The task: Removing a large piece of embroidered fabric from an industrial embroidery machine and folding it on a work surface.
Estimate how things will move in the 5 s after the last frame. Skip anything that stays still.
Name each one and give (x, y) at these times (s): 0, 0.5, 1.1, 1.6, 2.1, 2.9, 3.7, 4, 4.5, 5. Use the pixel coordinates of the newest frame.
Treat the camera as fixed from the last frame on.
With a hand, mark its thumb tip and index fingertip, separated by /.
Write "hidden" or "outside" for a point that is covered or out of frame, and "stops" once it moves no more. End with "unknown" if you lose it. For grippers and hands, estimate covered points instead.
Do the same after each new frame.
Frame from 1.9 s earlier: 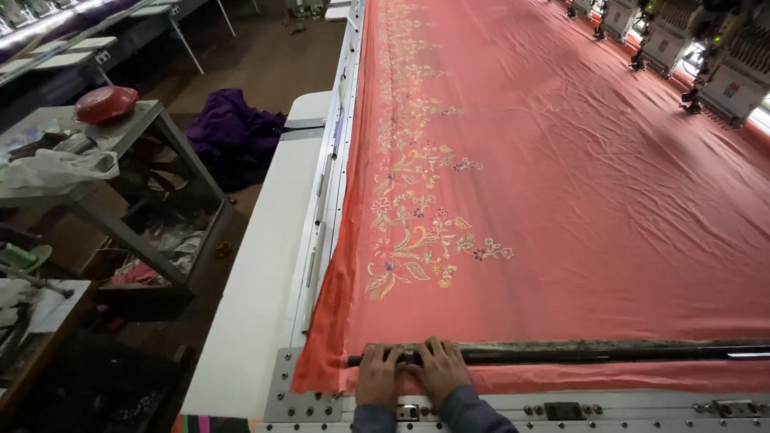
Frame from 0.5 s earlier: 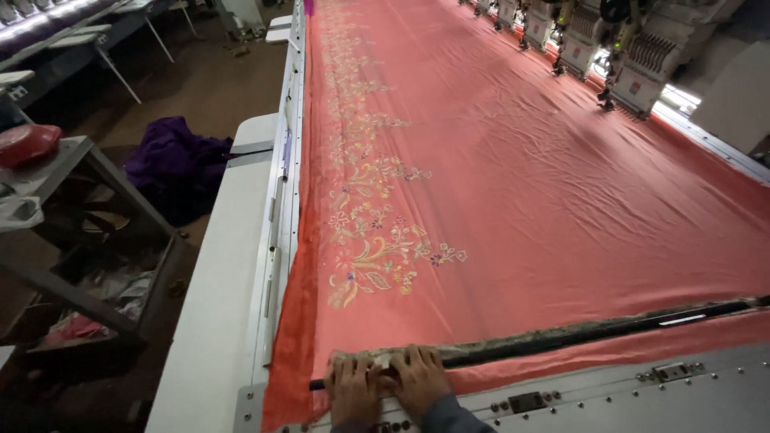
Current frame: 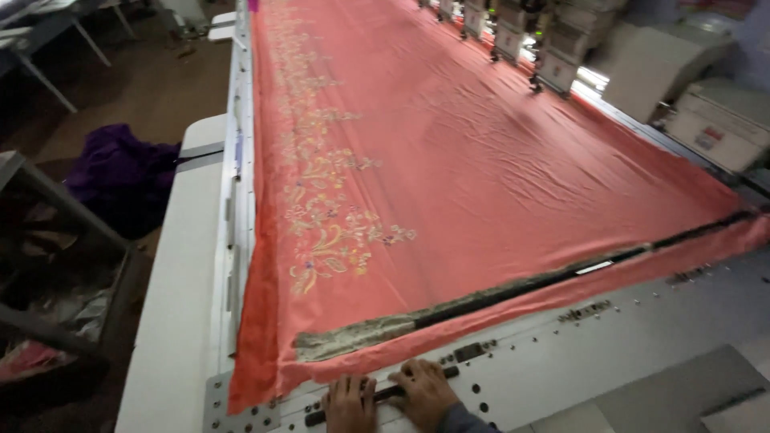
black clamp bar: (383, 395) (420, 373) stops
black clamp bar: (475, 304) (472, 299) (461, 288) (453, 288) (503, 344) (511, 337) stops
black clamp bar: (571, 272) (571, 272) (571, 272) (571, 272) (571, 272) (548, 268) (552, 262) (546, 260) (609, 302) (643, 297)
left hand: (374, 381)/(366, 381) (455, 304)/(453, 304) (451, 295)/(444, 289) (451, 283)/(448, 277) (512, 344)/(499, 335) (541, 271)/(538, 262) (551, 267)/(543, 262) (542, 257)/(539, 258) (610, 298)/(593, 294) (634, 294)/(623, 282)
right hand: (385, 398)/(390, 378) (474, 300)/(477, 289) (462, 290)/(470, 277) (460, 282)/(456, 277) (518, 341)/(522, 330) (560, 271)/(551, 259) (559, 265)/(564, 254) (549, 257)/(549, 256) (614, 299)/(611, 295) (649, 283)/(641, 274)

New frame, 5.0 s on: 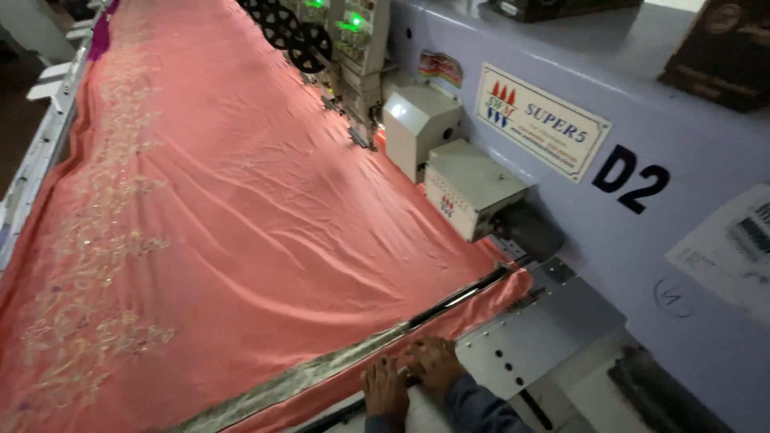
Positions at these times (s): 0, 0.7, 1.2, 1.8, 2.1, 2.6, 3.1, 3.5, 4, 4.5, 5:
black clamp bar: (322, 423) (322, 423) (322, 423) (322, 423) (322, 423) (322, 423) outside outside outside hidden hidden
black clamp bar: (407, 375) hidden hidden hidden (351, 408) (366, 401) (358, 403) hidden hidden hidden hidden
black clamp bar: (457, 297) (452, 290) (451, 289) (463, 293) (474, 310) (401, 366) (393, 386) (305, 430) outside outside outside
left hand: (403, 371)/(395, 357) (441, 301)/(439, 298) (436, 303)/(435, 298) (459, 299)/(452, 295) (428, 334)/(420, 312) (357, 417)/(348, 386) outside outside outside outside outside
right hand: (408, 361)/(406, 350) (450, 298)/(446, 299) (447, 295)/(452, 282) (462, 301)/(459, 286) (476, 318)/(472, 305) (401, 374)/(400, 356) (397, 394)/(383, 377) (325, 427)/(314, 413) outside outside (332, 426)/(332, 424)

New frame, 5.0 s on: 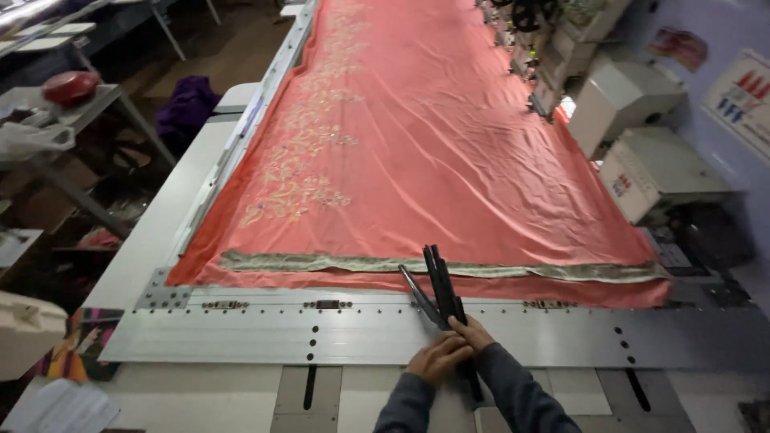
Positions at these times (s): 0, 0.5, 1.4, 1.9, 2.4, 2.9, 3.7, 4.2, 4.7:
black clamp bar: (450, 313) (450, 325) (339, 372) (180, 382) (132, 405) (146, 421) stops
grey-green cloth strip: (445, 268) (445, 268) (445, 268) (445, 268) (445, 268) (445, 268) (445, 268) (445, 268) (516, 292)
left hand: (466, 356)/(475, 350) (456, 374)/(454, 381) (357, 383)/(348, 359) (227, 360)/(212, 362) (211, 382)/(184, 397) (263, 347)/(245, 341) (501, 329)/(506, 319) (547, 318)/(558, 304) (539, 301)/(546, 296)
right hand: (449, 316)/(444, 318) (438, 338)/(443, 328) (365, 387)/(369, 349) (240, 400)/(229, 364) (177, 402)/(174, 374) (264, 366)/(259, 351) (514, 330)/(508, 323) (568, 309)/(565, 302) (565, 311)/(565, 299)

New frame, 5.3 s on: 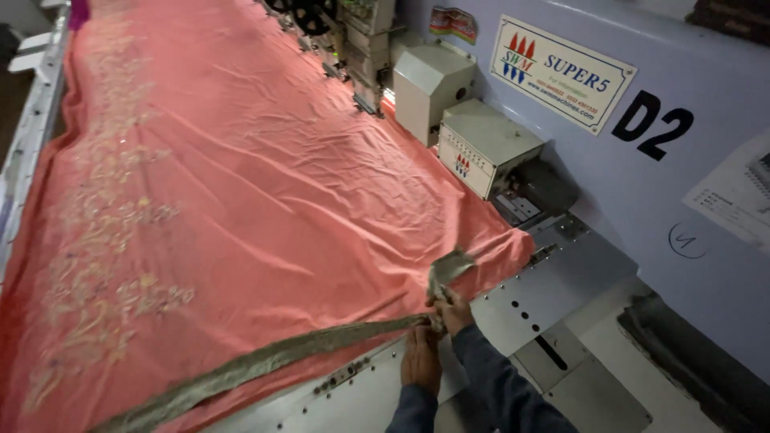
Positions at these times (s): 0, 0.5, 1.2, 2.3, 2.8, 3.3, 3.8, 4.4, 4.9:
grey-green cloth strip: (373, 327) (306, 365) outside outside outside hidden hidden hidden hidden
left hand: (430, 342)/(434, 333) (328, 350)/(312, 339) outside outside outside outside outside outside outside
right hand: (437, 304)/(431, 297) (390, 361)/(374, 355) outside outside outside outside outside outside outside

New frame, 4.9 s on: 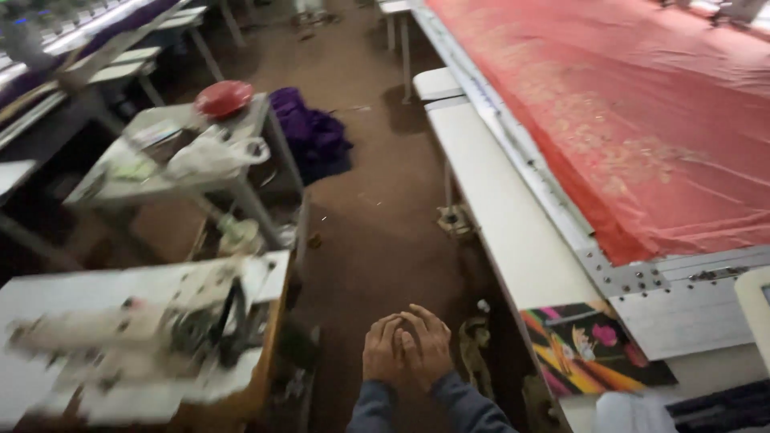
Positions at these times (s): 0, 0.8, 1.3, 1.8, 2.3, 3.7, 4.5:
pink embroidered fabric: (626, 114) (626, 114) (626, 114) (626, 114) (615, 115) (610, 109) (589, 111)
left hand: (400, 332)/(402, 319) (473, 178)/(479, 179) (515, 135)/(523, 131) (547, 137)/(554, 134) (547, 170)/(557, 167) (556, 149)/(565, 149) (550, 152)/(555, 152)
right hand: (406, 333)/(401, 314) (474, 176)/(480, 171) (520, 130)/(525, 125) (551, 133)/(557, 129) (556, 170)/(561, 163) (557, 177)/(569, 169) (562, 166)/(587, 156)

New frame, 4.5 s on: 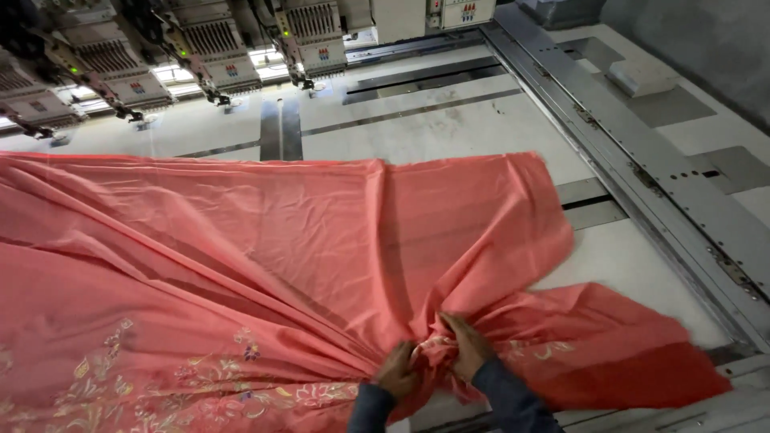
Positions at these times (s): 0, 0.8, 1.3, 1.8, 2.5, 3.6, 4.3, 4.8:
pink embroidered fabric: (349, 289) (329, 289) (291, 303) (209, 263) (209, 263) (148, 307) (178, 294) (166, 302)
left hand: (419, 365)/(420, 357) (416, 304)/(422, 301) (389, 322)/(392, 311) (316, 413)/(317, 389) outside (155, 368)/(169, 356) (190, 382)/(195, 352) (202, 376)/(208, 354)
right hand: (449, 353)/(439, 314) (441, 334)/(428, 321) (414, 345)/(411, 337) (330, 416)/(317, 404) outside (244, 374)/(242, 350) (214, 366)/(212, 357) (185, 374)/(176, 380)

